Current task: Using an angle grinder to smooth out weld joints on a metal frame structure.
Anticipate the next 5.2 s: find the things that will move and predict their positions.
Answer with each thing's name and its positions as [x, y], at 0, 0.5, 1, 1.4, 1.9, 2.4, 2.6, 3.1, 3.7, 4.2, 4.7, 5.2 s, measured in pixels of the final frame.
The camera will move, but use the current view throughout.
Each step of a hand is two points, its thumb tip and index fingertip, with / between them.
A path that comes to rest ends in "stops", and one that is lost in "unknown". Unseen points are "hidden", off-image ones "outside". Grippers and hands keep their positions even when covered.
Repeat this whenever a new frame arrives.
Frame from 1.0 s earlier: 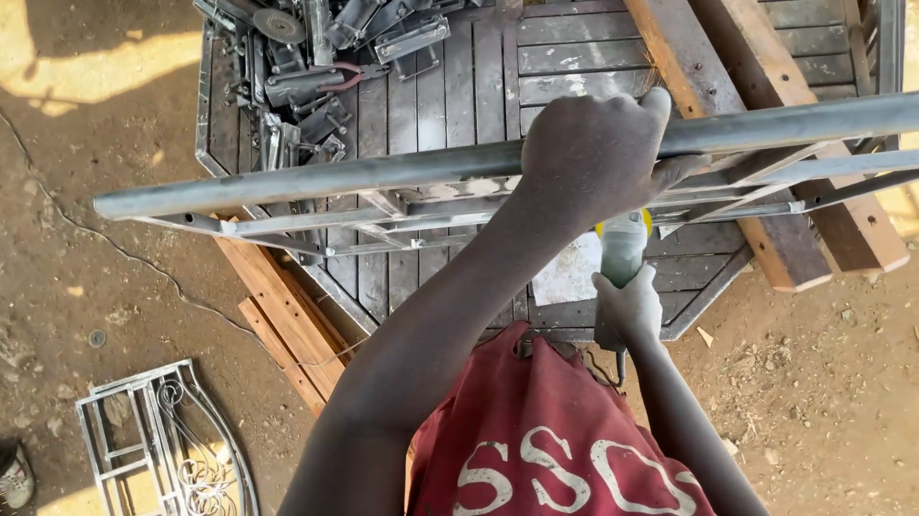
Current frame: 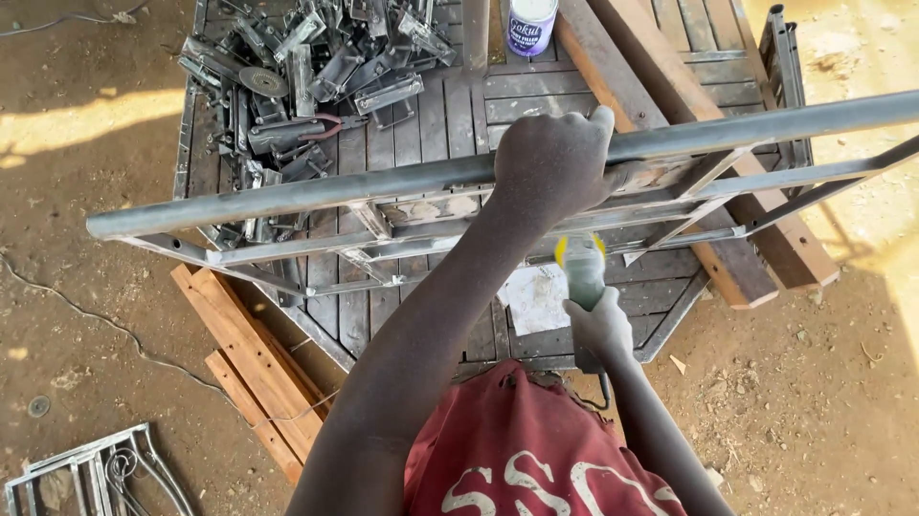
green angle grinder with yellow disc: [584, 290] [572, 304] [643, 297] [698, 323] [733, 273] [723, 263] [720, 262] [711, 269] [742, 257] [747, 267] [751, 274] [745, 269]
welded grey metal frame: [481, 212] [480, 208] [495, 202] [504, 213] [545, 219] [569, 221] [570, 212] [560, 206] [565, 203] [562, 201] [558, 195] [553, 194]
left hand: [616, 164]/[589, 152] [605, 167]/[582, 146] [589, 155]/[575, 150] [660, 177]/[580, 151] [736, 183]/[670, 153] [707, 185]/[680, 158] [734, 173]/[676, 150] [749, 156]/[662, 135] [738, 155]/[664, 135] [736, 152]/[660, 128] [735, 143]/[658, 114] [729, 143]/[661, 114]
right hand: [563, 303]/[596, 300] [555, 321]/[574, 316] [617, 299]/[632, 306] [684, 332]/[684, 341] [715, 295]/[736, 289] [707, 283]/[731, 273] [708, 280]/[730, 269] [701, 290]/[725, 283] [726, 263]/[729, 274] [722, 268]/[729, 278] stops

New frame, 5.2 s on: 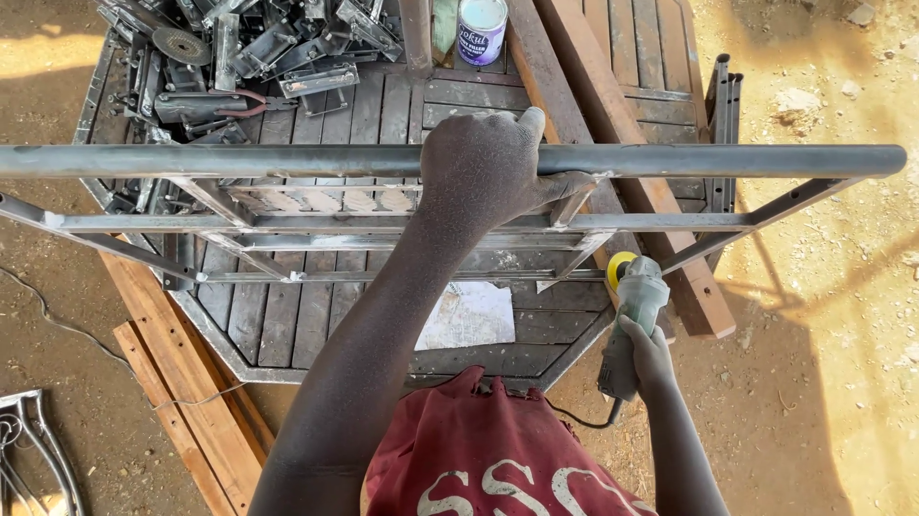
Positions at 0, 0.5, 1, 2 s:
left hand: [580, 188]/[523, 147] [581, 192]/[523, 150] [578, 197]/[522, 149] [597, 206]/[514, 170]
right hand: [614, 315]/[622, 325] [612, 316]/[621, 328] [615, 318]/[622, 330] [630, 334]/[626, 336]

